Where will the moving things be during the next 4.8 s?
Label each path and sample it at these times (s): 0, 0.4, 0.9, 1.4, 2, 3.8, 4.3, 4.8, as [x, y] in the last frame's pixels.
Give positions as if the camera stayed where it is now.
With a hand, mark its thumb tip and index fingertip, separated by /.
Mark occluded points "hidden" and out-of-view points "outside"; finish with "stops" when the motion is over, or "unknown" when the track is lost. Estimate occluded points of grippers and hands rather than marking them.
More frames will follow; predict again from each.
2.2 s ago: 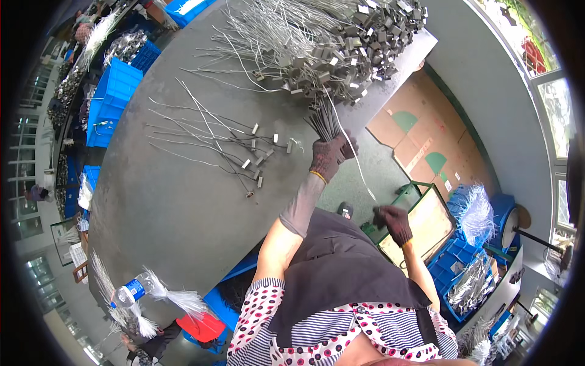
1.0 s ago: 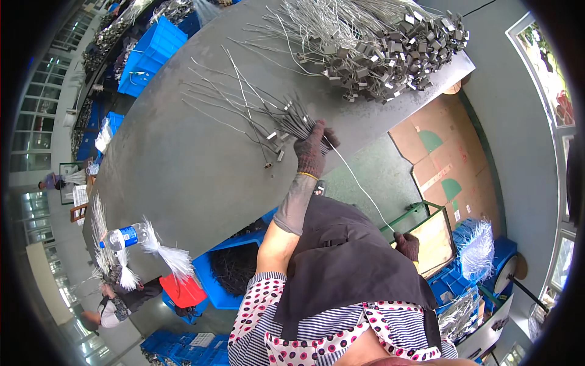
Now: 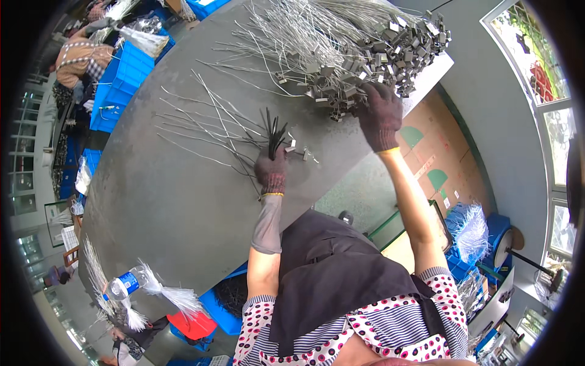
bundle of black sleeves: [274, 139] [290, 150] [344, 141] [311, 146] [341, 171] [315, 143] [300, 151] [282, 153]
wire with metal end: hidden [347, 91] [369, 185] [355, 185] [267, 114] hidden hidden hidden
wire with metal end: hidden hidden hidden hidden hidden [359, 176] [348, 182] [310, 160]
left hand: [282, 146]/[278, 150] [309, 150]/[310, 156] [360, 150]/[364, 145] [329, 144]/[332, 139] [356, 179]/[353, 175] [340, 148]/[342, 140] [320, 151]/[323, 146] [295, 150]/[301, 146]
right hand: [363, 100]/[365, 84] [380, 121]/[379, 113] [399, 257]/[396, 260] [405, 254]/[405, 257] [360, 164]/[356, 161] [400, 261]/[399, 266] [393, 240]/[393, 245] [370, 200]/[366, 204]

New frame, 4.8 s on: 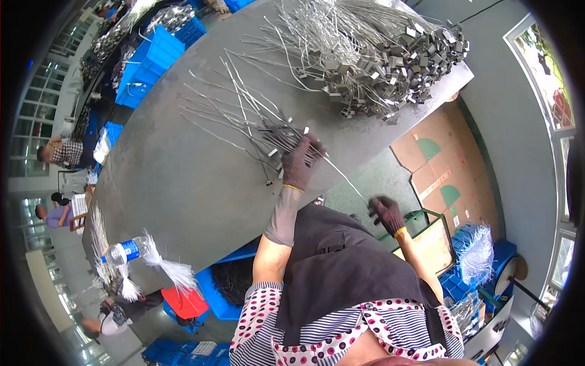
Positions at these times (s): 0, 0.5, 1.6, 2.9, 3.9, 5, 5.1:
bundle of black sleeves: [291, 142] [315, 121] [371, 130] [309, 147] [277, 132] [326, 129] [317, 126]
left hand: [303, 140]/[310, 138] [320, 132]/[320, 132] [388, 139]/[387, 146] [329, 152]/[333, 152] [282, 136]/[278, 137] [344, 128]/[349, 124] [336, 124]/[341, 119]
right hand: [373, 199]/[370, 203] [338, 109]/[342, 90] [403, 228]/[400, 227] [371, 208]/[367, 205] [358, 96]/[364, 99] [397, 265]/[394, 270] [399, 264]/[396, 268]

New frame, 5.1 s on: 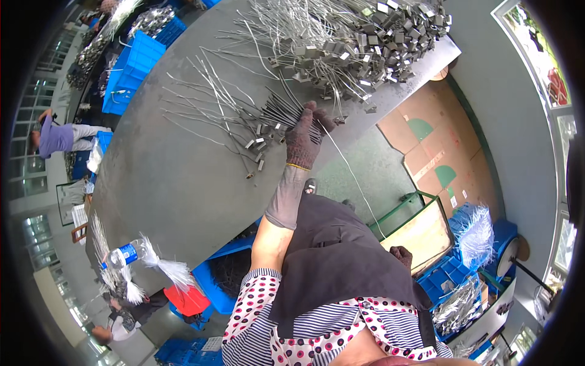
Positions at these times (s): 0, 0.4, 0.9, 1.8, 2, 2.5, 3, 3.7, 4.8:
bundle of black sleeves: [290, 115] [273, 122] [293, 138] [298, 126] [262, 122] [300, 198] [293, 164] [332, 125] [286, 133]
wire with metal end: [339, 154] [326, 166] [329, 159] hidden hidden hidden hidden hidden hidden
wire with metal end: hidden hidden hidden hidden hidden hidden [334, 69] [359, 164] [322, 153]
left hand: [308, 112]/[314, 106] [294, 116]/[299, 113] [312, 143]/[317, 143] [306, 137]/[305, 136] [264, 133]/[264, 136] [308, 215]/[305, 211] [311, 174]/[315, 169] [350, 133]/[357, 131] [307, 135]/[312, 135]
right hand: [392, 250]/[389, 254] [391, 232]/[392, 238] [380, 202]/[383, 208] [318, 115]/[323, 110] [342, 99]/[352, 85] [350, 110]/[347, 102] [358, 111]/[361, 106] [387, 239]/[385, 244] [375, 200]/[374, 210]

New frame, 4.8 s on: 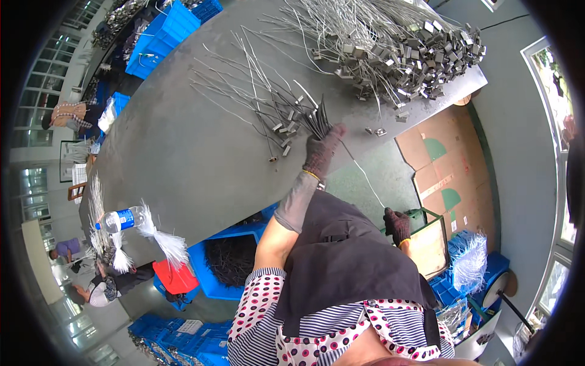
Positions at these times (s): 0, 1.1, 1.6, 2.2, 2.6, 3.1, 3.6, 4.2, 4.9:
bundle of black sleeves: [319, 124] [356, 124] [332, 103] [341, 134] [351, 117] [270, 154] [308, 208] [317, 175] [276, 269]
wire with metal end: hidden [376, 123] [369, 158] [355, 141] [288, 45] hidden hidden hidden hidden
wire with metal end: hidden hidden hidden hidden hidden hidden hidden [377, 119] [329, 171]
left hand: [339, 129]/[343, 131] [371, 135]/[374, 139] [354, 109]/[357, 106] [359, 142]/[361, 143] [355, 130]/[354, 130] [284, 164]/[288, 166] [323, 225]/[323, 220] [329, 188]/[332, 189] [284, 261]/[295, 264]
right hand: [389, 207]/[385, 216] [395, 185]/[388, 182] [389, 262]/[388, 260] [394, 188]/[386, 188] [372, 115]/[377, 109] [382, 95]/[389, 93] [391, 132]/[388, 121] [389, 182]/[384, 176] [319, 231]/[317, 235]

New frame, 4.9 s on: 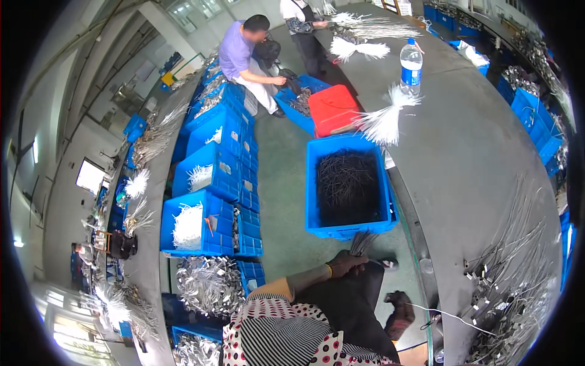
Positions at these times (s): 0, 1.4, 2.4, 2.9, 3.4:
bundle of black sleeves: [360, 247] [226, 143] [259, 172] [264, 186] [284, 205]
left hand: [370, 259]/[362, 268] [243, 136]/[254, 129] [276, 173]/[282, 168] [282, 189]/[288, 185] [302, 208]/[306, 205]
right hand: [399, 300]/[395, 298] [442, 248]/[442, 243] [479, 241]/[484, 242] [478, 238]/[484, 239] [472, 240]/[475, 244]

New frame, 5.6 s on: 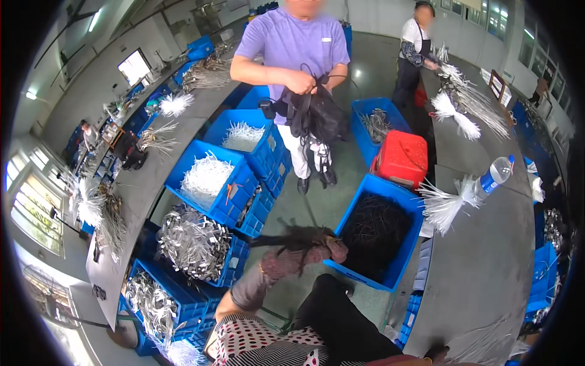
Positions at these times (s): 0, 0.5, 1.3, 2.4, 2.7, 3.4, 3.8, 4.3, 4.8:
bundle of black sleeves: [297, 240] [329, 258] [338, 271] [347, 275] [364, 279] [365, 242] [366, 248] [404, 296] [437, 349]
left hand: [323, 249]/[326, 247] [341, 270]/[345, 270] [345, 286]/[341, 288] [352, 294]/[347, 294] [363, 297]/[358, 296] [371, 256]/[368, 261] [372, 260]/[369, 262] [405, 310]/[399, 312] [430, 361]/[426, 362]
right hand: [440, 346]/[441, 349] [437, 345]/[438, 349] [439, 349]/[438, 353] [439, 342]/[437, 342] [447, 346]/[449, 344] [451, 343]/[452, 338] [434, 334]/[437, 333] [417, 365]/[417, 360] outside

